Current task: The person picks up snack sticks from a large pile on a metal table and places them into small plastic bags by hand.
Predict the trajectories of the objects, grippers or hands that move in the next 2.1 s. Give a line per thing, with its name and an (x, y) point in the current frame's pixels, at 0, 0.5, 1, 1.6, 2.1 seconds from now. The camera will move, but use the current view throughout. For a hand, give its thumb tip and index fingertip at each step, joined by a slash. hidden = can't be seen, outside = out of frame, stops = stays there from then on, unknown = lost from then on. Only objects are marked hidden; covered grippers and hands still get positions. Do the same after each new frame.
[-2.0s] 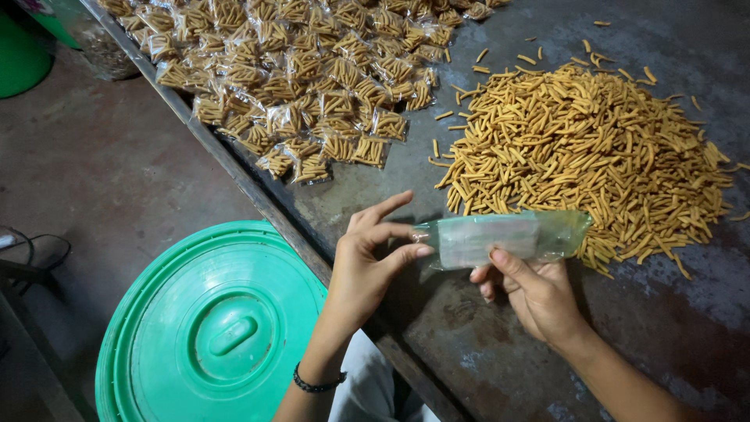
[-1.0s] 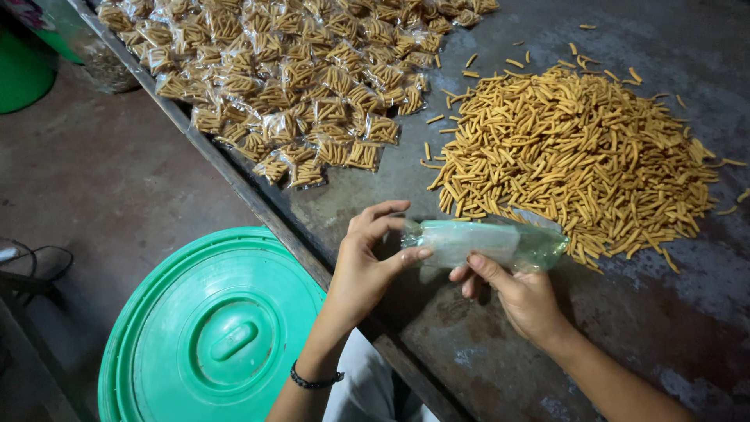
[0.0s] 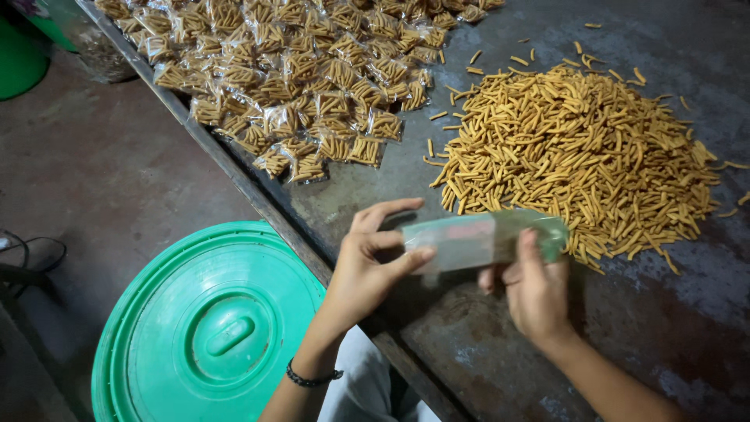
green translucent plastic wrapper: (495, 237) (539, 215) (536, 217) (536, 221) (532, 231)
stack of small clear plastic bags: (449, 244) (423, 275) (437, 252) (441, 259) (441, 259)
left hand: (435, 263)/(427, 256) (407, 287)/(403, 285) (429, 276)/(397, 235) (467, 219)/(470, 175) (518, 230)/(513, 244)
right hand: (540, 232)/(503, 248) (586, 231)/(550, 237) (586, 230)/(537, 238) (579, 229)/(534, 227) (560, 223)/(540, 231)

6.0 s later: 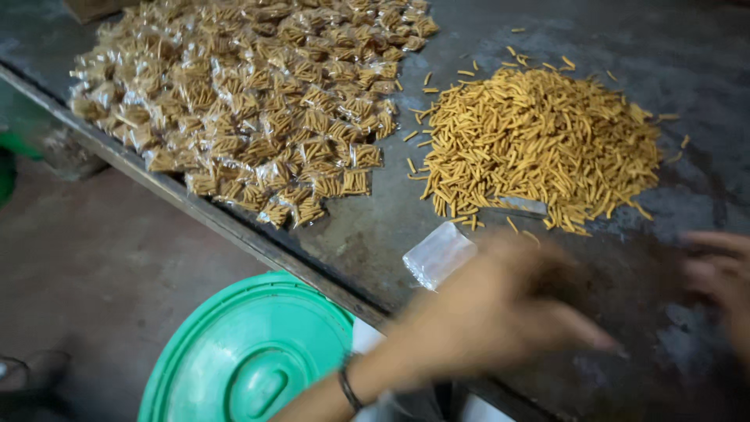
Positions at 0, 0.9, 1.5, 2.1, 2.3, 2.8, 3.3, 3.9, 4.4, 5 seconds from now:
stack of small clear plastic bags: (438, 254) (460, 283) (459, 283) (453, 280) stops
small metal scoop: (521, 205) (469, 234) (502, 186) (524, 153) (518, 151) (520, 153) (522, 150) (514, 166) (519, 170) (557, 145)
small clear snack bag: hidden hidden hidden (475, 169) (475, 168) (483, 173) (482, 170) (491, 182) (490, 194) (502, 206)
left hand: (238, 309)/(229, 318) (448, 288)/(445, 270) (442, 280)/(442, 260) (470, 162)/(468, 160) (471, 164)/(469, 169) (479, 170)/(478, 176) (484, 165)/(480, 174) (491, 176)/(490, 181) (499, 191)/(503, 181) (509, 222)/(515, 219)
right hand: (657, 272)/(654, 245) (498, 237)/(491, 243) (521, 195)/(519, 192) (553, 163)/(551, 161) (551, 163)/(548, 163) (550, 163)/(546, 161) (554, 160)/(551, 156) (536, 176)/(528, 177) (525, 184)/(523, 179) (572, 156)/(565, 143)

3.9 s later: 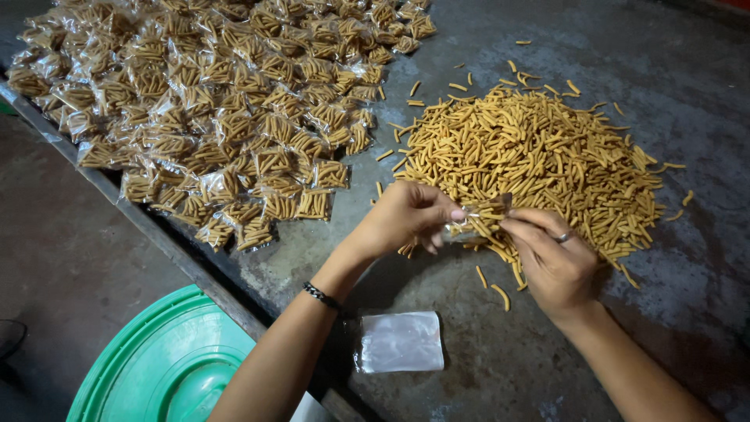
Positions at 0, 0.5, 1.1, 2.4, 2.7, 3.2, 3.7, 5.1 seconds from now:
small metal scoop: (490, 213) (493, 222) (540, 201) hidden hidden (487, 226) (489, 231) (493, 210)
small clear snack bag: (462, 227) (459, 242) (470, 260) (508, 233) (506, 236) (230, 91) hidden hidden
left hand: (462, 221)/(462, 225) (469, 241)/(476, 227) (473, 281)/(483, 276) (508, 247)/(500, 240) (505, 253)/(514, 246) (236, 76)/(234, 102) (347, 269)/(357, 249) (435, 202)/(431, 204)
right hand: (512, 230)/(502, 232) (497, 242)/(495, 236) (554, 220)/(548, 202) (528, 236)/(536, 257) (527, 236)/(532, 255) (523, 229)/(514, 237) (526, 242)/(501, 222) (531, 227)/(530, 224)

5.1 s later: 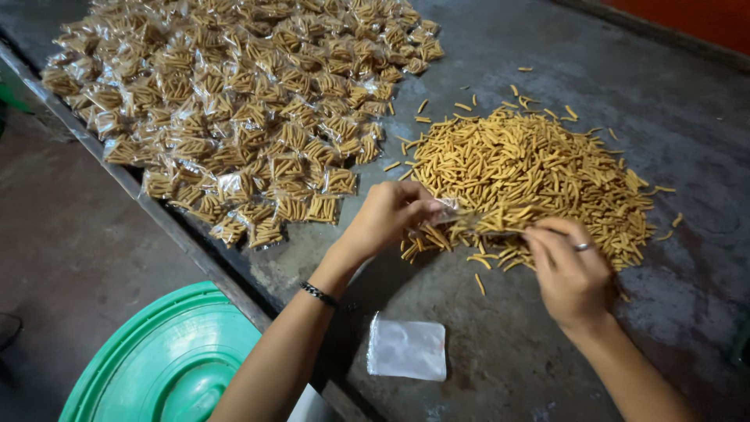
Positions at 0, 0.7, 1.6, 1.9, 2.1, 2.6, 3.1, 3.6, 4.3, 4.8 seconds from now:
small metal scoop: (495, 223) (494, 233) (512, 229) (508, 228) (509, 228) (511, 229) (509, 236) (508, 230) (512, 227) (527, 223)
small clear snack bag: (443, 212) (469, 243) (472, 276) (483, 265) (481, 269) (486, 267) (485, 263) (491, 269) (498, 255) (507, 239)
left hand: (440, 212)/(435, 214) (468, 239)/(471, 240) (488, 283)/(494, 280) (487, 286)/(488, 276) (492, 277)/(488, 286) (488, 292)/(491, 284) (490, 285)/(504, 276) (495, 297)/(509, 276) (491, 250)/(485, 247) (483, 252)/(508, 236)
right hand: (530, 240)/(529, 237) (510, 251)/(505, 250) (495, 269)/(490, 253) (518, 253)/(508, 241) (502, 268)/(493, 249) (507, 265)/(497, 250) (519, 255)/(512, 228) (505, 262)/(508, 267) (511, 255)/(515, 255) (533, 247)/(544, 268)

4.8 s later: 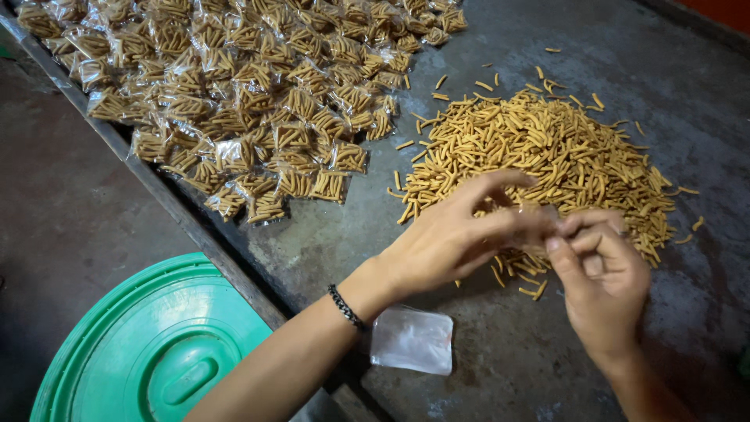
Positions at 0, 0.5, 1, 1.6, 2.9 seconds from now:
small metal scoop: (551, 218) (523, 227) (525, 231) hidden (566, 195)
small clear snack bag: (530, 234) (277, 21) hidden hidden hidden
left hand: (504, 248)/(536, 232) (280, 19)/(294, 19) (262, 76)/(269, 76) (404, 320)/(404, 310) (504, 209)/(477, 229)
right hand: (554, 245)/(566, 269) (480, 275)/(478, 271) (545, 254)/(538, 217) (555, 309)/(554, 320) (595, 210)/(596, 207)

